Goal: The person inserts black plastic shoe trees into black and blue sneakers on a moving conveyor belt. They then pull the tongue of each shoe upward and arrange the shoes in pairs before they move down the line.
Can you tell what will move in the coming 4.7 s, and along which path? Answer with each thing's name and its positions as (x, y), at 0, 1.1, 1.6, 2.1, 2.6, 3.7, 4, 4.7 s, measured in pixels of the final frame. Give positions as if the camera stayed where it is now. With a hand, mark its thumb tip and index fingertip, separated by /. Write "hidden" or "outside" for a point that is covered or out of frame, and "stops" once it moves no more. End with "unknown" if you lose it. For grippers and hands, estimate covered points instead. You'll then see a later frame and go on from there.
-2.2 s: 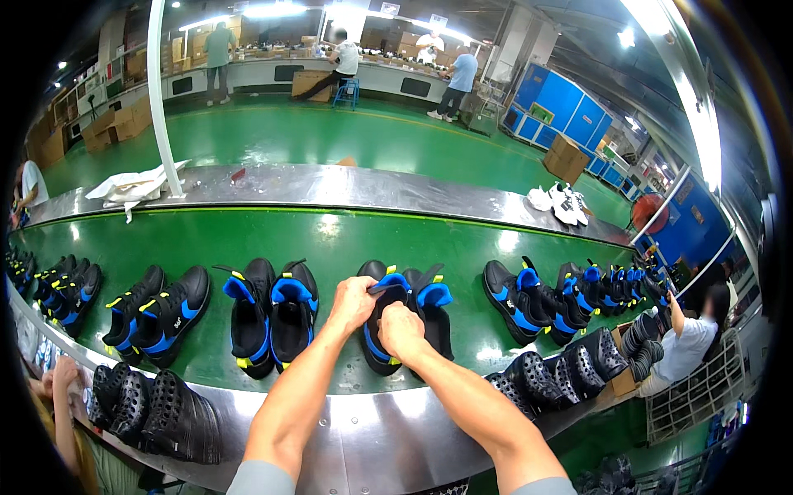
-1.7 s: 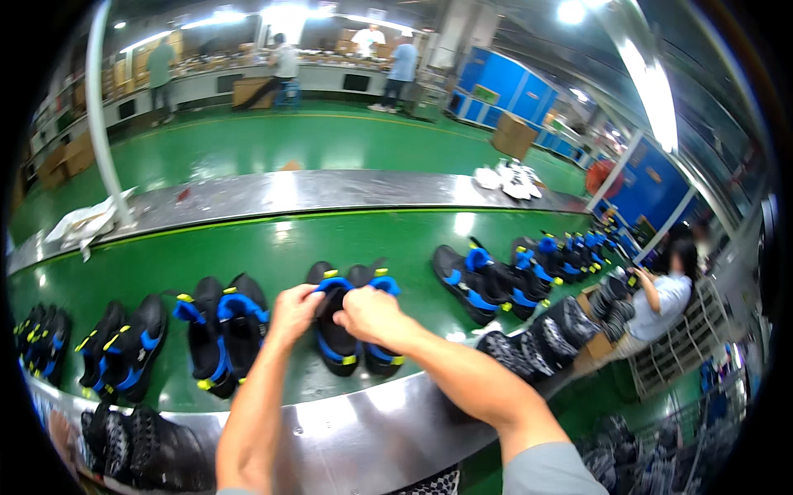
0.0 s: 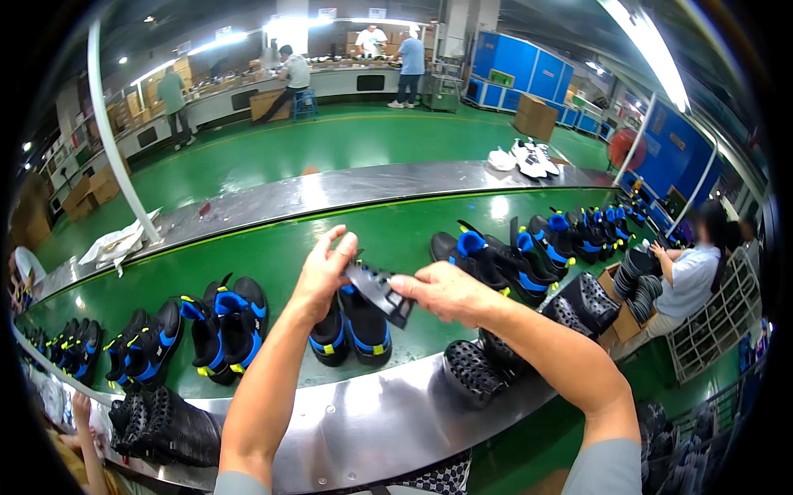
black and blue sneaker: (327, 332) (327, 332) (313, 316) (320, 330) (318, 329) (306, 335) (297, 347) (316, 384)
black and blue sneaker: (367, 328) (354, 317) (357, 295) stops
left hand: (355, 240)/(344, 229) (350, 289)/(346, 277) (304, 315)/(291, 295) (307, 330)/(304, 310) (302, 327)/(302, 315) (297, 352)/(293, 347) (280, 365)/(291, 340) (284, 374)/(307, 349)
right hand: (393, 281)/(419, 307) (365, 311)/(372, 306) (374, 323)/(382, 302) (330, 316)/(317, 315) (347, 304)/(347, 296) (318, 296)/(318, 291) (312, 332)/(316, 333) (322, 384)/(335, 383)

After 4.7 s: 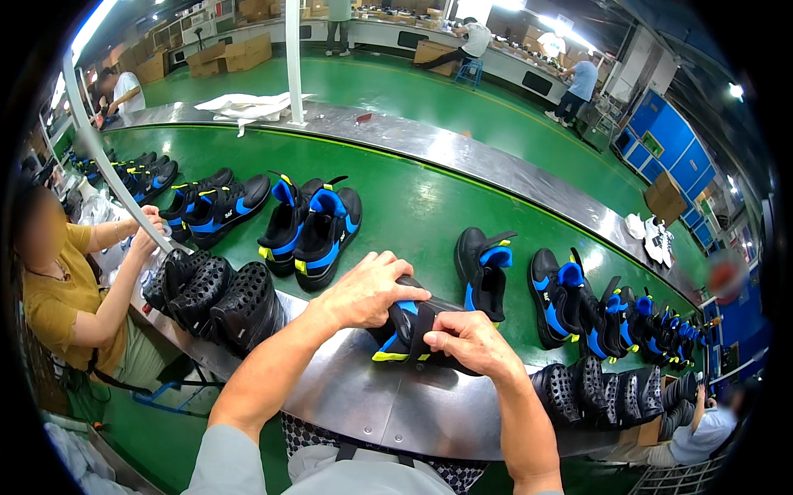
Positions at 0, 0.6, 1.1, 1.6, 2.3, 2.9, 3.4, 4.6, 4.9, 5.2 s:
black and blue sneaker: (419, 334) (416, 350) (385, 265) (385, 252) (385, 252) (385, 252) (385, 252) (385, 252) (385, 252) (361, 244)
black and blue sneaker: (482, 275) (482, 275) (465, 281) (454, 289) (461, 284) (448, 278) (449, 277) (443, 266) (439, 270) (426, 274)
left hand: (384, 306)/(425, 295) (386, 326)/(424, 315) (350, 276)/(350, 246) (439, 269)/(436, 252) (442, 296)/(439, 286) (438, 296)/(441, 291) (443, 308)/(432, 308) (419, 284)/(404, 290) (432, 286)/(420, 287) (350, 258)/(331, 218)
right hand: (427, 337)/(437, 343) (409, 349)/(428, 359) (478, 299)/(485, 309) (476, 280)/(464, 267) (460, 289)/(463, 267) (444, 300)/(447, 309) (480, 287)/(466, 297) (429, 286)/(419, 297) (437, 292)/(430, 311) (419, 287)/(441, 275)

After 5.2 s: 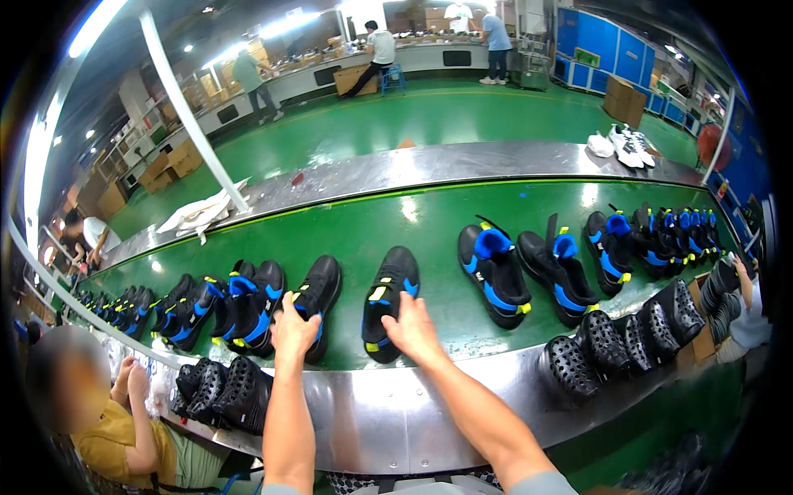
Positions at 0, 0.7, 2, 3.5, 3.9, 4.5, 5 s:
black and blue sneaker: (390, 301) (341, 296) stops
black and blue sneaker: (493, 273) (493, 273) (493, 273) (460, 300) (453, 299) (442, 291) (432, 281)
black and blue sneaker: (556, 275) (550, 273) (503, 289) stops
black plastic shoe tree: hidden hidden (686, 311) (465, 290) hidden hidden hidden
left hand: (314, 316)/(285, 288) (393, 374)/(397, 366) (393, 372)/(397, 369) (467, 260)/(465, 253) (470, 268)/(467, 262) (446, 303)/(426, 259) (411, 298)/(408, 269)
right hand: (386, 316)/(407, 295) (553, 287)/(563, 279) (692, 328)/(704, 327) (481, 297)/(488, 292) (461, 298)/(464, 297) (664, 229)/(662, 234) (702, 314)/(708, 318)

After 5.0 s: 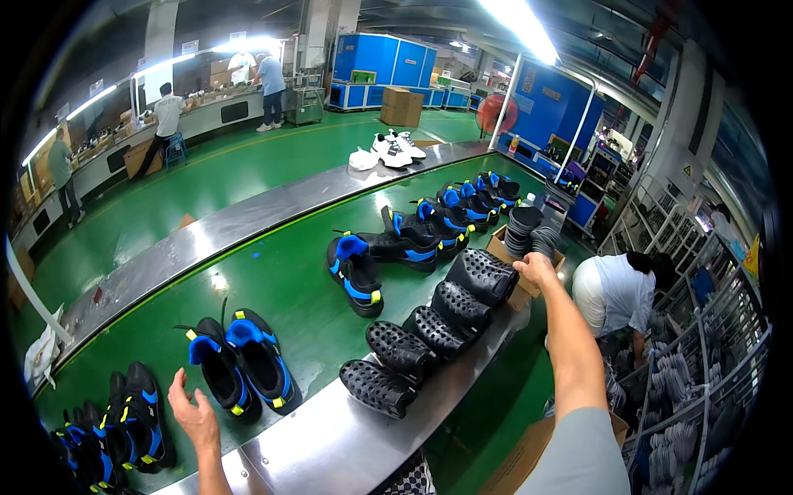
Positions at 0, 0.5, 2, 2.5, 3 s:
black and blue sneaker: (263, 360) (263, 360) (244, 376) (217, 372) (217, 372)
left hand: (196, 396)/(178, 371) (205, 387)/(204, 371) (237, 341)/(236, 335) (229, 363)/(211, 348) (235, 415)/(228, 410)
right hand: (512, 266)/(523, 265) (510, 270)/(522, 266) (260, 374)/(270, 371) (262, 362)/(267, 344) (273, 380)/(278, 372)

